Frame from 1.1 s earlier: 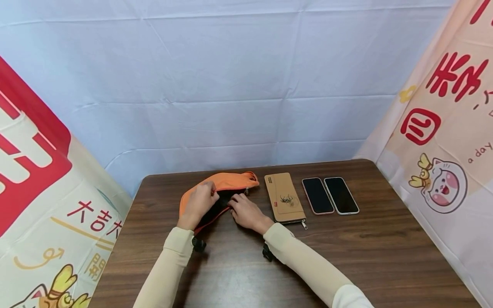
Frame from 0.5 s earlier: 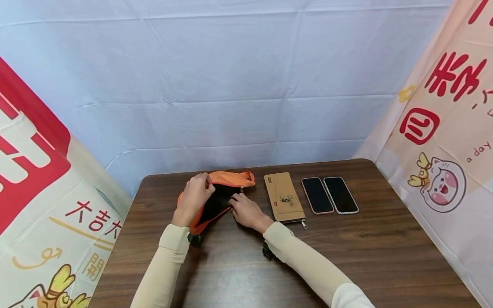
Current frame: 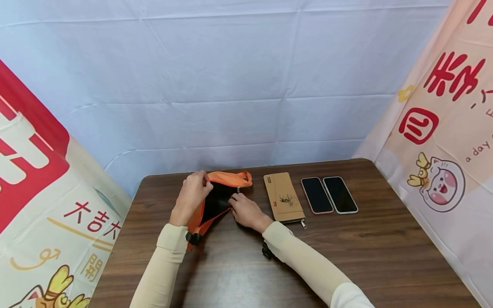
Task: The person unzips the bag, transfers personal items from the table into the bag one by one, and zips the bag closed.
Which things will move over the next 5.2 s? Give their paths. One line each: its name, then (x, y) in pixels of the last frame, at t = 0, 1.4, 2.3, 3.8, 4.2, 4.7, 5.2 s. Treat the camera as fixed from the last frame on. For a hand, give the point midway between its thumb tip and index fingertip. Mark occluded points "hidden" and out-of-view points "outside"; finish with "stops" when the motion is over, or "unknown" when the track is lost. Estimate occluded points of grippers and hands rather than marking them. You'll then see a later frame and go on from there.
right hand: (236, 206) (238, 201) (249, 192) (271, 181) (277, 180) (284, 180) (288, 180)

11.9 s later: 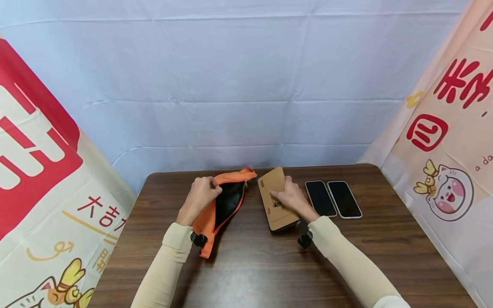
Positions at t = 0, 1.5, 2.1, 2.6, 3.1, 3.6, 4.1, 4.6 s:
tan long wallet: (278, 199) (265, 204) (258, 207) (253, 208) (251, 209) (247, 209) (242, 210) (239, 213)
right hand: (283, 184) (269, 188) (262, 192) (257, 193) (255, 194) (253, 193) (248, 195) (245, 196)

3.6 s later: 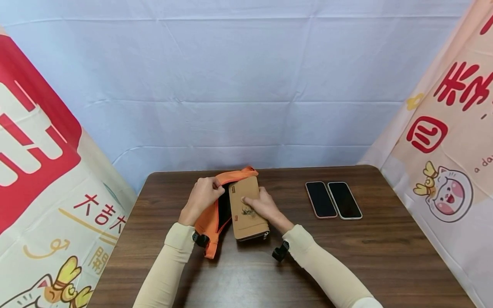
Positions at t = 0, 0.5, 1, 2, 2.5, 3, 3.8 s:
tan long wallet: (248, 209) (243, 210) (240, 212) (238, 212) (237, 210) (234, 206) (233, 204)
right hand: (254, 193) (249, 195) (246, 196) (240, 199) (242, 195) (244, 192) (244, 191)

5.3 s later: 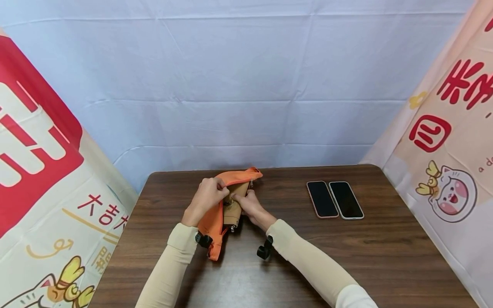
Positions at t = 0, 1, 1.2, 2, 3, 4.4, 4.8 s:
right hand: (243, 192) (240, 194) (239, 195) (237, 198) (237, 201) (241, 198) (243, 197)

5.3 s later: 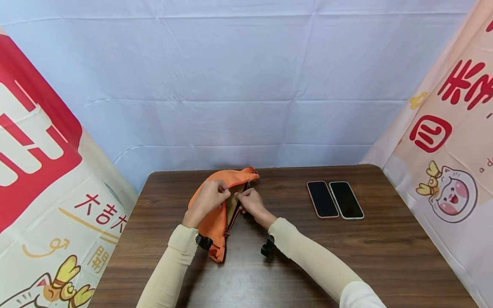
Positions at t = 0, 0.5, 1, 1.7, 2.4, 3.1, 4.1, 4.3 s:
right hand: (244, 195) (246, 193) (249, 191) (253, 187) (261, 183) (266, 182) (279, 180) (281, 180)

